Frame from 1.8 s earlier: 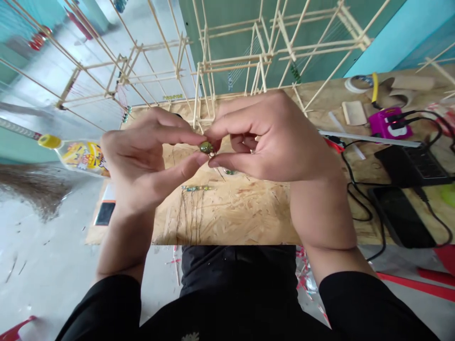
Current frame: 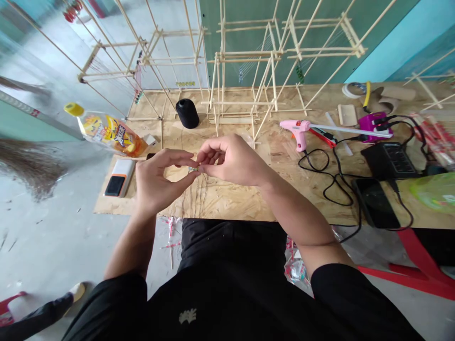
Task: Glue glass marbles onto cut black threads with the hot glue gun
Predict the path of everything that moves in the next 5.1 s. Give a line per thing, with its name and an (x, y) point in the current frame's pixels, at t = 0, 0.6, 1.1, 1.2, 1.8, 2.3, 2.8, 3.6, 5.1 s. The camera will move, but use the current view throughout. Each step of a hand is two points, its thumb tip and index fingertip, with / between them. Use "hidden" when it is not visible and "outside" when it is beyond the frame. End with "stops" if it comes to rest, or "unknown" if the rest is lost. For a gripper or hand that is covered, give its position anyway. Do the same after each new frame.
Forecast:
green glass marble with black thread: (200, 168) (184, 171) (186, 170) (185, 170) hidden hidden (187, 166) stops
clear plastic cup of marbles: hidden (236, 150) (236, 150) (236, 150) (236, 150) (236, 150) (236, 149) (193, 134) (203, 121)
wooden stick tower frame: (244, 61) (244, 61) (244, 61) (244, 61) (244, 61) (244, 61) (244, 61) (244, 61) (253, 56)
left hand: (200, 171)/(193, 155) (180, 202)/(182, 202) (172, 203)/(176, 205) (173, 204)/(176, 205) (174, 198)/(171, 190) (223, 164)/(225, 156) (227, 161)/(229, 162) (188, 146)/(187, 148) (212, 204)/(221, 203)
right hand: (197, 171)/(197, 165) (183, 171)/(179, 171) (187, 168)/(183, 170) (187, 168)/(184, 170) (184, 167)/(182, 170) (261, 135)/(257, 138) (247, 152)/(245, 155) (244, 158)/(240, 162) (264, 135)/(258, 141)

